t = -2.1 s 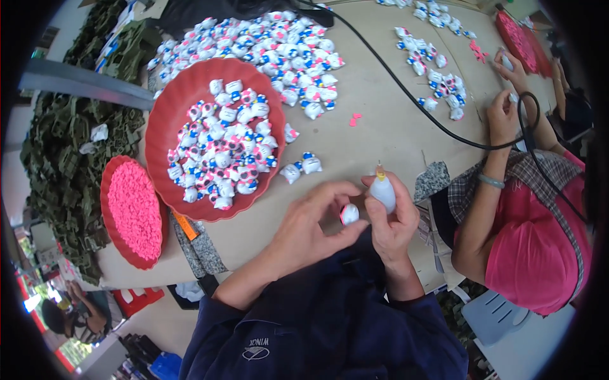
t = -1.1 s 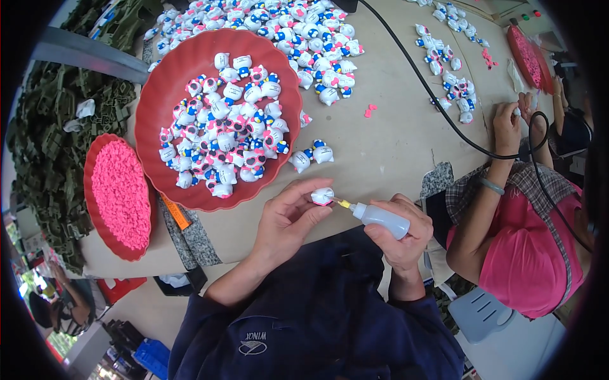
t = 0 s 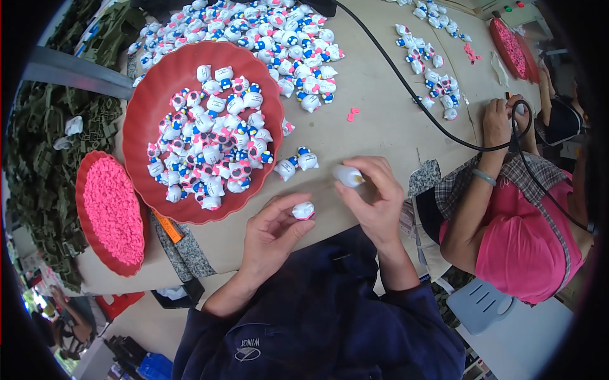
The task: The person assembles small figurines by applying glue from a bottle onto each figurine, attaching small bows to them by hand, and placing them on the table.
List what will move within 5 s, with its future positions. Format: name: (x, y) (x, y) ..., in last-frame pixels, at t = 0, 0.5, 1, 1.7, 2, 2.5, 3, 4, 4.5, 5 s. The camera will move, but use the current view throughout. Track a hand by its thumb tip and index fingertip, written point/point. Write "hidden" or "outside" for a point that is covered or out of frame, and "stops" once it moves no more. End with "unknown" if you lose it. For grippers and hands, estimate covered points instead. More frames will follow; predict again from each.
glue bottle with yellow nozzle: (348, 176) (335, 167) (335, 167) (335, 167) (335, 167) (388, 185) (383, 225) (377, 222) (330, 160) (330, 161)
white cat figurine: (304, 211) (306, 214) (324, 217) (319, 225) hidden hidden hidden hidden hidden hidden
white cat figurine: (306, 159) (306, 159) (306, 159) (306, 159) (306, 159) (327, 164) (315, 204) (310, 200) (303, 210) (304, 210)
small pink bow: (355, 110) (354, 113) (337, 222) hidden hidden hidden hidden hidden hidden hidden
small pink bow: (350, 118) (350, 118) (350, 118) (350, 118) (350, 118) (350, 118) (350, 118) (350, 118) (350, 118) (342, 169)
left hand: (310, 225)/(308, 197) (311, 227)/(308, 199) (325, 229)/(321, 207) (314, 232)/(311, 212) (246, 177)/(233, 153) (317, 182)/(319, 155) (314, 216)/(317, 187) (311, 212)/(310, 186) (305, 223)/(305, 198) (306, 224)/(306, 197)
right hand: (341, 187)/(348, 165) (365, 120)/(364, 111) (343, 222)/(346, 211) (335, 225)/(341, 214) (342, 182)/(356, 158) (376, 192)/(387, 166) (363, 235)/(377, 206) (360, 229)/(369, 206) (330, 176)/(335, 153) (359, 135)/(358, 126)

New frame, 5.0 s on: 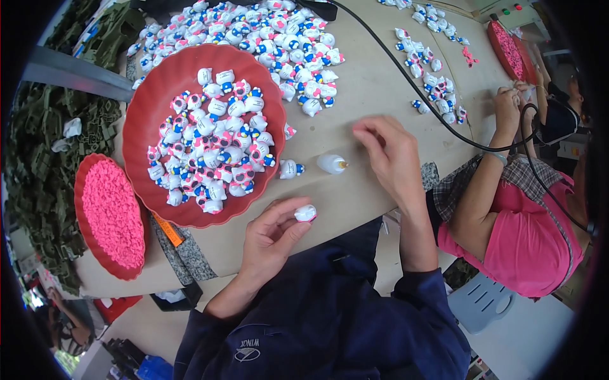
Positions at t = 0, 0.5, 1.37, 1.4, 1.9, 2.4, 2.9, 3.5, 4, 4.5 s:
glue bottle with yellow nozzle: (331, 163) (331, 163) (331, 163) (331, 163) (331, 163) (331, 163) (332, 161) (347, 166) (406, 187) (398, 176)
white cat figurine: (304, 213) (325, 222) hidden hidden hidden hidden hidden hidden hidden hidden
small pink bow: (341, 170) (332, 225) hidden hidden hidden hidden hidden hidden hidden hidden
handful of pink bows: hidden hidden hidden hidden hidden hidden hidden (100, 214) (348, 117) (361, 125)
left hand: (307, 227)/(306, 200) (323, 232)/(322, 210) (240, 219)/(239, 211) (225, 221)/(222, 213) (116, 210)/(96, 204) (98, 204)/(98, 208) (120, 199)/(107, 198) (81, 188)/(97, 195) (367, 121)/(350, 124) (366, 133)/(360, 111)
right hand: (360, 138)/(359, 129) (338, 223)/(340, 213) (335, 201)/(340, 197) (335, 202)/(340, 199) (330, 214)/(335, 211) (321, 179)/(342, 144) (326, 166)/(334, 146) (340, 169)/(347, 154) (387, 186)/(398, 173) (378, 179)/(389, 170)

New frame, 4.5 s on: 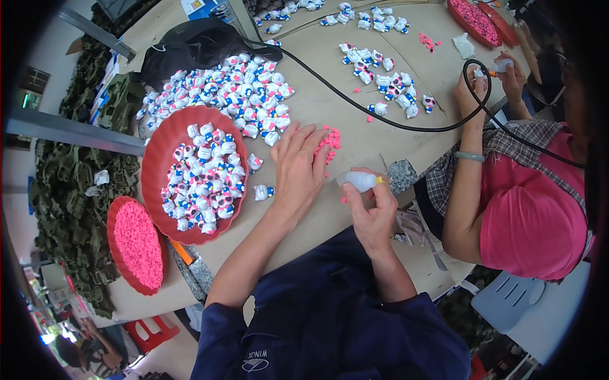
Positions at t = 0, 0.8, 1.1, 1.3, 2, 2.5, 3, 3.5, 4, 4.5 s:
glue bottle with yellow nozzle: (359, 180) (350, 186) (351, 188) (352, 195) (327, 214) (368, 203) (387, 203) (412, 213) (365, 230) (364, 222)
white cat figurine: (264, 193) (264, 193) (264, 193) (276, 195) (281, 220) hidden hidden hidden hidden hidden
white cat figurine: (378, 108) (378, 108) (378, 108) (378, 108) (378, 108) (378, 108) (378, 108) (343, 151) (300, 203) (269, 205)
handful of pink bows: (329, 143) (319, 154) (312, 156) (312, 156) (312, 156) (312, 156) (316, 148) (312, 153) stops
left hand: (328, 149)/(320, 132) (303, 170)/(310, 144) (275, 211)/(273, 178) (269, 217)/(268, 187) (279, 228)/(281, 210) (299, 228)/(297, 211) (331, 180)/(335, 164) (387, 119)/(384, 111) (306, 213)/(308, 190) (279, 221)/(266, 192)
right hand: (347, 187)/(356, 177) (339, 193)/(345, 182) (341, 195)/(346, 184) (340, 201)/(345, 184) (320, 229)/(325, 201) (360, 214)/(368, 188) (378, 210)/(386, 189) (402, 218)/(407, 197) (348, 239)/(363, 213) (349, 234)/(363, 207)

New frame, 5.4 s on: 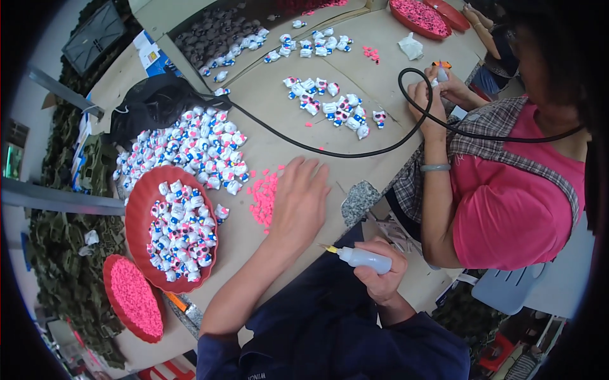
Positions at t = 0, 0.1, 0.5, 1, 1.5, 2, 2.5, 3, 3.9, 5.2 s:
glue bottle with yellow nozzle: (365, 259) (375, 262) (384, 257) (378, 261) (355, 262) (312, 259) (297, 274) (299, 281) (298, 278) (278, 239)
white cat figurine: hidden hidden hidden hidden hidden (244, 275) (263, 278) (262, 266) (264, 266) (273, 277)
left hand: (323, 191)/(323, 169) (343, 169)/(340, 144) (371, 140)/(362, 111) (358, 136)/(349, 126) (279, 227)/(258, 226) (263, 277)/(233, 254) (269, 284)/(260, 265) (261, 277)/(256, 255) (267, 276)/(258, 257) (275, 286)/(267, 270)
right hand: (347, 269)/(354, 245) (356, 272)/(364, 247) (364, 267)/(374, 244) (370, 271)/(376, 244) (360, 267)/(364, 239) (316, 268)/(320, 239) (303, 285)/(306, 255) (304, 291)/(303, 262) (302, 285)/(302, 260) (305, 223)/(304, 215)

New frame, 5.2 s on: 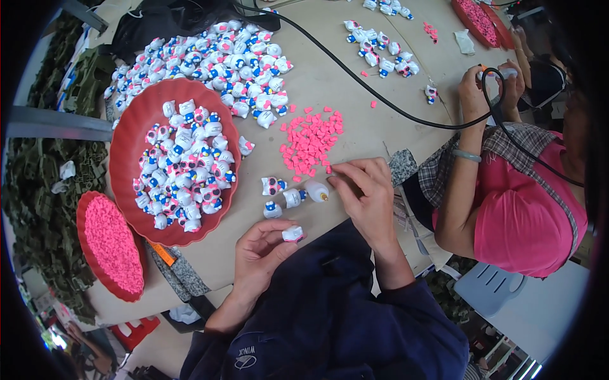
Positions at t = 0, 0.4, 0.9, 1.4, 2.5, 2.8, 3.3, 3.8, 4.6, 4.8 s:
glue bottle with yellow nozzle: (317, 191) (317, 191) (317, 191) (317, 191) (353, 238) (348, 236) (348, 235) (358, 219) (317, 191) (317, 191)
white cat figurine: (292, 234) (302, 231) (313, 234) (283, 225) hidden hidden hidden hidden hidden hidden
white cat figurine: (272, 210) (272, 210) (272, 210) (272, 210) (280, 218) (283, 217) (282, 217) (281, 216) (286, 224) (291, 227)
small pink bow: (329, 170) (326, 215) hidden hidden hidden hidden hidden hidden hidden hidden
small pink bow: hidden hidden hidden hidden hidden hidden hidden hidden (323, 164) (342, 173)
left hand: (294, 245)/(286, 224) (307, 244)/(297, 223) (315, 246)/(308, 226) (282, 233)/(275, 216) (283, 225)/(274, 201) (287, 232)/(281, 205) (289, 231)/(280, 206) (286, 230)/(278, 206) (290, 238)/(282, 214) (294, 240)/(288, 216)
right hand: (340, 178)/(342, 168) (337, 215)/(337, 206) (323, 233)/(327, 222) (325, 236)/(329, 224) (329, 249)/(343, 217) (326, 247)/(336, 216) (327, 245)/(335, 216) (336, 233)/(345, 205) (336, 165)/(334, 159) (346, 179)/(347, 175)

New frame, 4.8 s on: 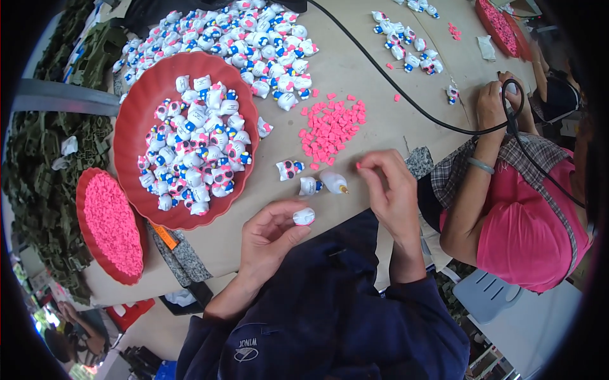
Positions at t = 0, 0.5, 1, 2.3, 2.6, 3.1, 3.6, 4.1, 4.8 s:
glue bottle with yellow nozzle: (333, 181) (333, 181) (333, 181) (367, 223) (365, 230) (356, 228) (361, 226) (310, 185) (308, 187)
white cat figurine: (304, 217) (322, 228) (317, 225) hidden hidden hidden hidden hidden hidden
white cat figurine: (310, 186) (310, 186) (310, 186) (289, 206) (287, 208) (296, 208) (293, 208) (279, 218) (295, 222)
small pink bow: (359, 165) (329, 230) hidden hidden hidden hidden hidden hidden hidden
left hand: (305, 231)/(300, 205) (322, 240)/(321, 216) (320, 235)/(318, 218) (299, 217)/(289, 187) (296, 218)/(286, 181) (300, 221)/(285, 176) (299, 222)/(285, 181) (285, 232)/(278, 207) (298, 237)/(290, 212)
right hand: (362, 172)/(364, 167) (336, 229)/(338, 218) (330, 222)/(332, 219) (345, 233)/(361, 204) (342, 238)/(356, 208) (336, 241)/(348, 209) (342, 236)/(353, 207) (313, 199)/(318, 176) (337, 205)/(338, 196)

